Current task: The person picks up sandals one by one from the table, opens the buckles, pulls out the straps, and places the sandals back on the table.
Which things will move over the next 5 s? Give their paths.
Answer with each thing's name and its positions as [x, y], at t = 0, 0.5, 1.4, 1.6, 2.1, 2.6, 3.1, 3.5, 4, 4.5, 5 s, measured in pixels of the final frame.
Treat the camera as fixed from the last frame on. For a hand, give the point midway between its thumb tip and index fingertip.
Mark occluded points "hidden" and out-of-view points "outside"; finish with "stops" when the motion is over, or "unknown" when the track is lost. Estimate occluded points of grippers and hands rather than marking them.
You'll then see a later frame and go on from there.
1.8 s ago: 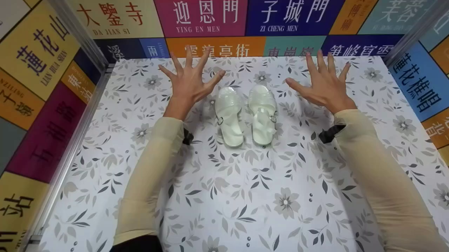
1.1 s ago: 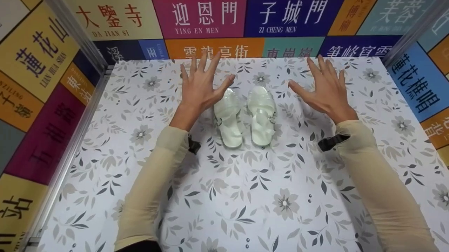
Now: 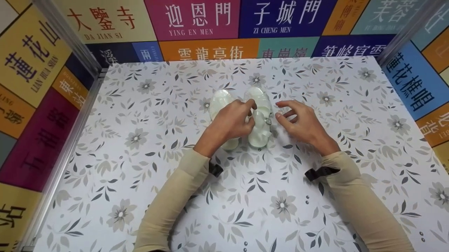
pale green sandal with clear straps: [260, 117] [258, 117] [268, 128] [272, 135] [275, 143] stops
left hand: [257, 110] [258, 115] [272, 127] [276, 134] [280, 144] [293, 150] stops
right hand: [280, 106] [270, 117] [284, 133] [289, 140] [292, 150] [298, 153] [299, 152] [298, 152] [297, 149] [298, 152] [298, 153]

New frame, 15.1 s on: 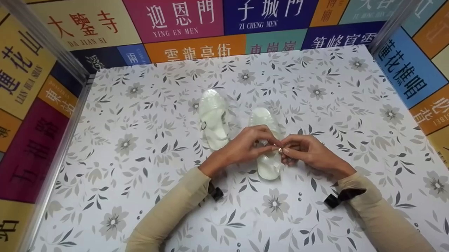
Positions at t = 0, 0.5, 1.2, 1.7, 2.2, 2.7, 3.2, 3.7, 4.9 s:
pale green sandal with clear straps: [266, 143] [266, 144] [267, 143] [267, 143] [266, 129] [265, 104] [263, 101] stops
left hand: [283, 145] [280, 133] [268, 129] [269, 137] [270, 123] [270, 101] [268, 96] [267, 94] [213, 115]
right hand: [285, 147] [285, 148] [285, 138] [282, 137] [283, 124] [281, 99] [278, 94] [282, 81] [231, 112]

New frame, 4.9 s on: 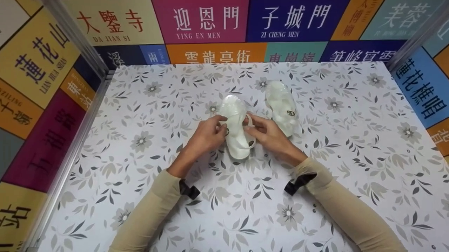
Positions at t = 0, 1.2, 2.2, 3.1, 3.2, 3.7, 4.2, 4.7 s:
pale green sandal with clear straps: [236, 127] [245, 144] stops
left hand: [232, 119] [235, 126] [239, 153] [243, 149] stops
right hand: [249, 118] [239, 143] [243, 150] stops

